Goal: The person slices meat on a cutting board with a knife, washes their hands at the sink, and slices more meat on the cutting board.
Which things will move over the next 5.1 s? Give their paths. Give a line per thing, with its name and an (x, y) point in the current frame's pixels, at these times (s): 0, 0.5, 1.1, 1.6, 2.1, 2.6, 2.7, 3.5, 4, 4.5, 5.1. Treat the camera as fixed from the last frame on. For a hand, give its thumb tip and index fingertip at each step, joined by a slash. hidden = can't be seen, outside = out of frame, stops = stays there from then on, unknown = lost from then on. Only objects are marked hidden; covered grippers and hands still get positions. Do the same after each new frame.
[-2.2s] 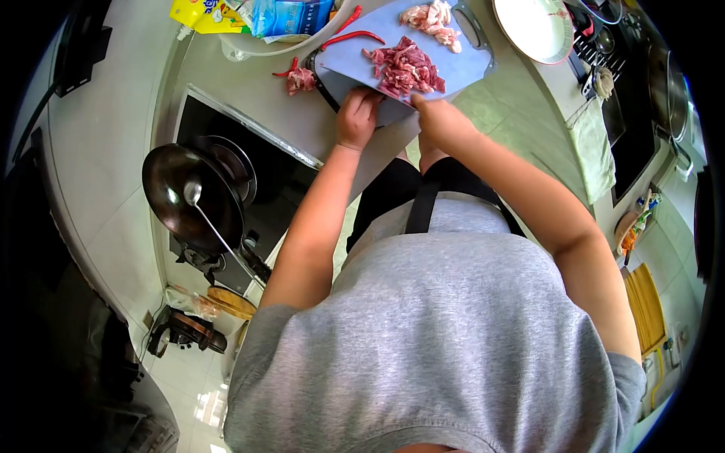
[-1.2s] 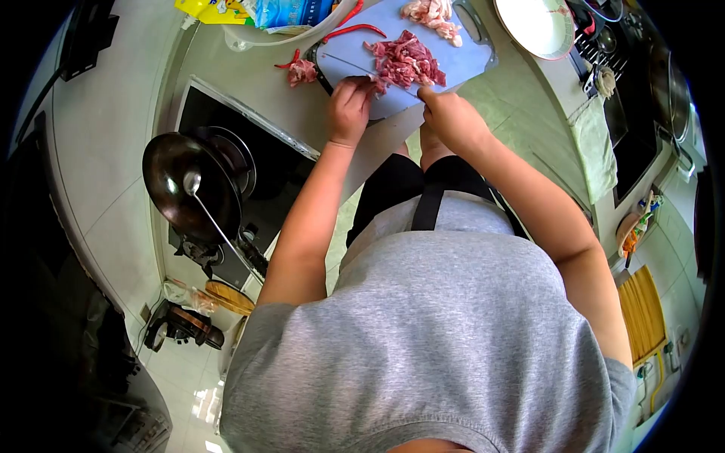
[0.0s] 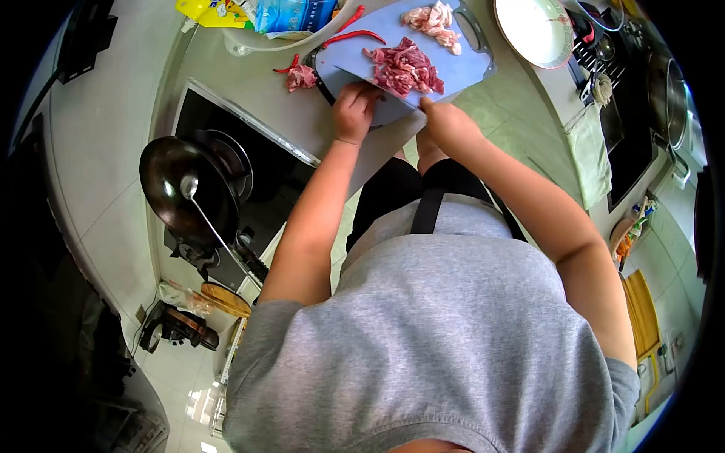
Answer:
steel kitchen cleaver: (378, 89) (380, 94) (370, 75) (388, 79) (394, 83) (390, 86) (387, 90) (382, 100) (360, 91) (373, 87) (389, 97)
left hand: (374, 95)/(377, 90) (376, 100)/(380, 95) (375, 111)/(378, 101) (375, 101)/(372, 97) (368, 90)/(360, 81) (369, 95)/(363, 91) (358, 91)/(350, 84) (364, 101)/(371, 93) (361, 101)/(368, 94) (371, 105)/(377, 100) (314, 82)/(300, 75)
right hand: (432, 116)/(427, 108) (429, 116)/(426, 111) (436, 112)/(427, 102) (439, 118)/(436, 106) (444, 122)/(439, 110) (441, 125)/(435, 111) (440, 126)/(434, 112) (435, 141)/(432, 130) (411, 117)/(410, 110) (423, 114)/(416, 105) (436, 133)/(432, 122)

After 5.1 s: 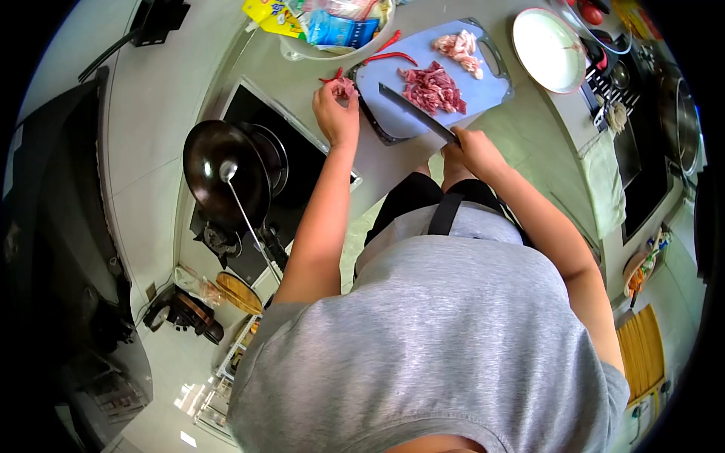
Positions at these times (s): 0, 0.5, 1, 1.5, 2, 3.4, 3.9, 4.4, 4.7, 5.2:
steel kitchen cleaver: (417, 112) (429, 99) (425, 102) (406, 114) (408, 116) (406, 115) (401, 89) (414, 119) (408, 117) (411, 114)
chunk of raw red meat: (342, 88) (330, 91) (394, 113) (401, 119) (401, 122) (407, 123) (403, 119) (405, 125) (400, 128) (402, 114)
left hand: (354, 92)/(342, 84) (327, 91)/(327, 88) (380, 114)/(377, 105) (402, 119)/(399, 112) (402, 119)/(401, 112) (406, 123)/(407, 116) (406, 126)/(407, 120) (405, 126)/(405, 121) (396, 128)/(395, 125) (400, 120)/(401, 113)
right hand: (455, 147)/(453, 137) (459, 137)/(462, 127) (460, 139)/(460, 128) (454, 170)/(452, 140) (453, 164)/(451, 140) (453, 139)/(449, 132) (446, 120)/(442, 114) (458, 155)/(459, 143) (452, 142)/(453, 132) (451, 152)/(457, 139)

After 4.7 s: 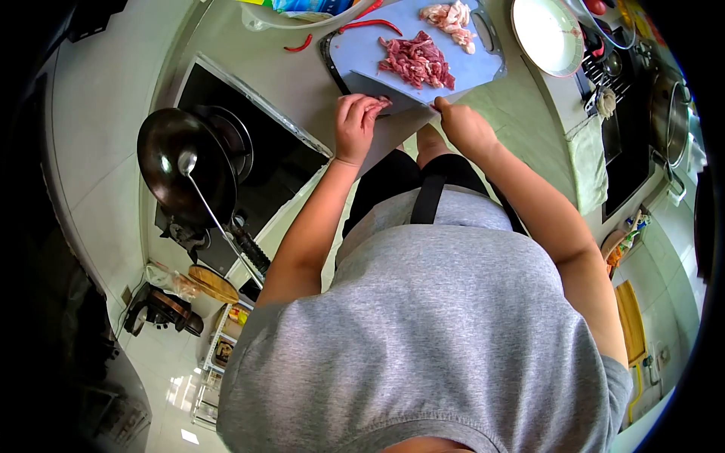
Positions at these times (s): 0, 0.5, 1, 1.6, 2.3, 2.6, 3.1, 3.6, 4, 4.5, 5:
steel kitchen cleaver: (390, 92) (396, 89) (366, 84) (388, 90) (376, 91) (392, 96) (368, 82) (380, 78) (386, 95) (366, 78) (357, 74)
chunk of raw red meat: (379, 103) (381, 88) (373, 94) hidden hidden hidden hidden (382, 90) stops
left hand: (378, 105)/(376, 102) (381, 95)/(383, 88) (381, 94)/(380, 86) (381, 95)/(383, 87) (379, 100)/(379, 92) (380, 97)/(379, 90) (382, 99)/(385, 93) (381, 101)/(386, 95) (383, 100)/(382, 92) (383, 93)/(385, 85) (385, 98)/(390, 89)
right hand: (440, 121)/(441, 110) (441, 133)/(447, 118) (422, 120)/(422, 105) (442, 118)/(435, 109) (437, 148)/(430, 112) (451, 127)/(443, 115) (417, 103)/(416, 99) (439, 106)/(435, 99) (441, 146)/(440, 119) (418, 97)/(403, 86) (412, 91)/(408, 84)

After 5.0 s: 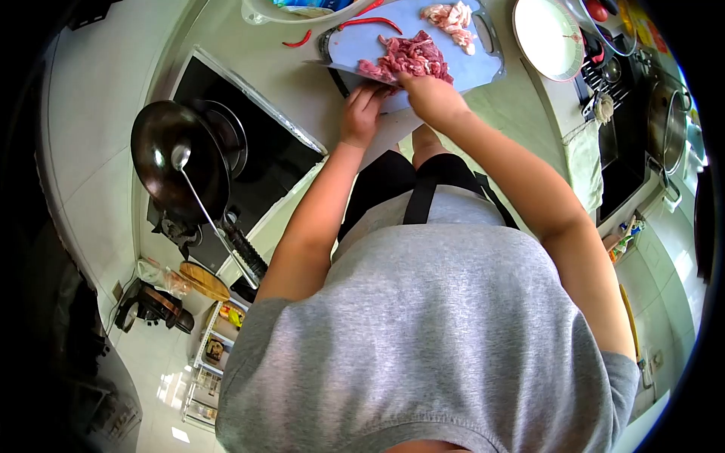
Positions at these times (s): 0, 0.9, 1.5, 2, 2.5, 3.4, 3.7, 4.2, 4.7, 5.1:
steel kitchen cleaver: (356, 71) (357, 82) (377, 76) (382, 93) (386, 91) (346, 66) (358, 61) (379, 79) (378, 93) (338, 73)
right hand: (410, 90)/(406, 83) (414, 105)/(413, 100) (426, 100)/(418, 89) (437, 137)/(436, 118) (438, 125)/(437, 113) (401, 85)/(393, 78) (419, 96)/(413, 87) (434, 119)/(430, 108) (437, 138)/(431, 119) (391, 93)/(393, 90)

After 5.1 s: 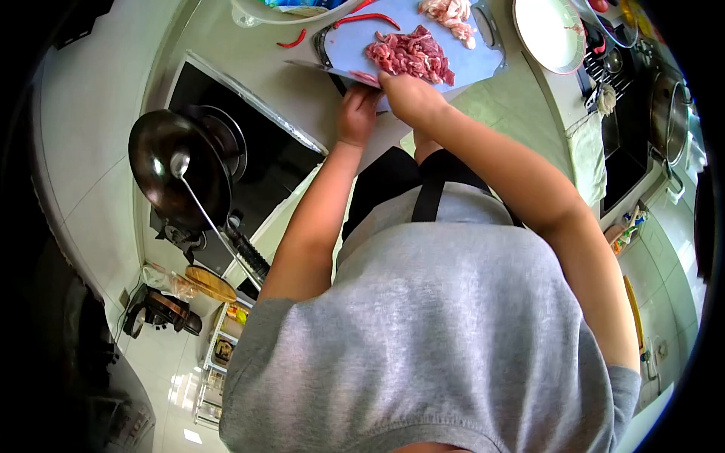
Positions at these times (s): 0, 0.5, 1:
steel kitchen cleaver: (335, 72) (373, 61) (373, 91)
right hand: (391, 91)/(393, 87) (430, 90)/(423, 79) (434, 129)/(428, 111)

